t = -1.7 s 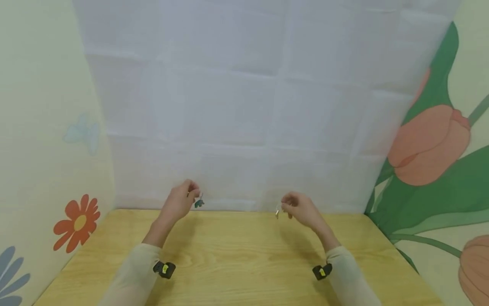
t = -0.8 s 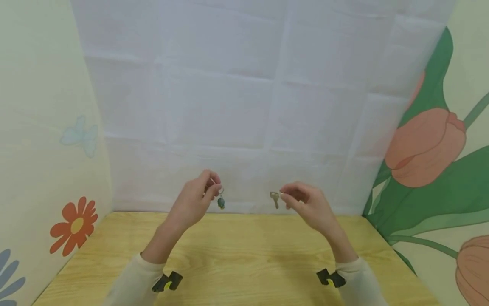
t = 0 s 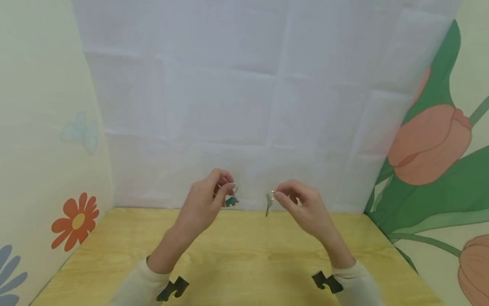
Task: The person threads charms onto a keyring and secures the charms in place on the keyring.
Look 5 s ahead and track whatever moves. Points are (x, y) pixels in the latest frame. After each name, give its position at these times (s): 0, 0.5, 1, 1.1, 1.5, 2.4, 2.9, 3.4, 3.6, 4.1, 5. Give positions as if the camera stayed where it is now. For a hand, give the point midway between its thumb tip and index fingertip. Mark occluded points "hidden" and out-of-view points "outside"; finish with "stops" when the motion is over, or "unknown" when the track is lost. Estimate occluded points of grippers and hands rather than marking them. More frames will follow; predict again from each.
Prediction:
green elephant charm with ring: (231, 201) (241, 208) (239, 208) (237, 207) (239, 209) (239, 210) (241, 213) (239, 213) (241, 216) (239, 211) (235, 211)
metal key on keyring: (269, 201) (261, 200) (252, 205) (253, 205) (252, 207) (252, 208) (249, 209) (247, 208) (246, 208) (244, 201) (242, 207)
left hand: (225, 185) (232, 189) (231, 187) (231, 187) (234, 189) (234, 191) (234, 192) (234, 195) (235, 197) (232, 192) (231, 190)
right hand: (267, 195) (255, 187) (244, 192) (244, 193) (244, 193) (243, 196) (241, 198) (241, 198) (240, 198) (242, 194) (237, 193)

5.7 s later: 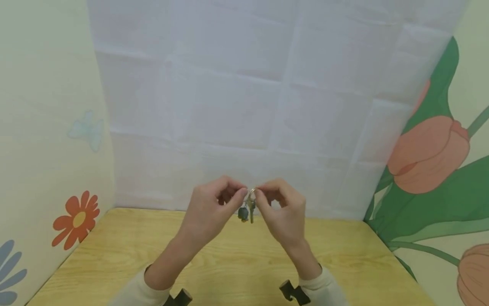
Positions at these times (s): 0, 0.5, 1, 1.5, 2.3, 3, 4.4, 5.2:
green elephant charm with ring: (243, 212) (245, 211) (238, 215) (244, 216) (246, 213) (244, 209) (223, 203) hidden
left hand: (239, 192) (238, 190) (236, 193) (237, 195) (239, 194) (235, 188) (226, 204) unknown

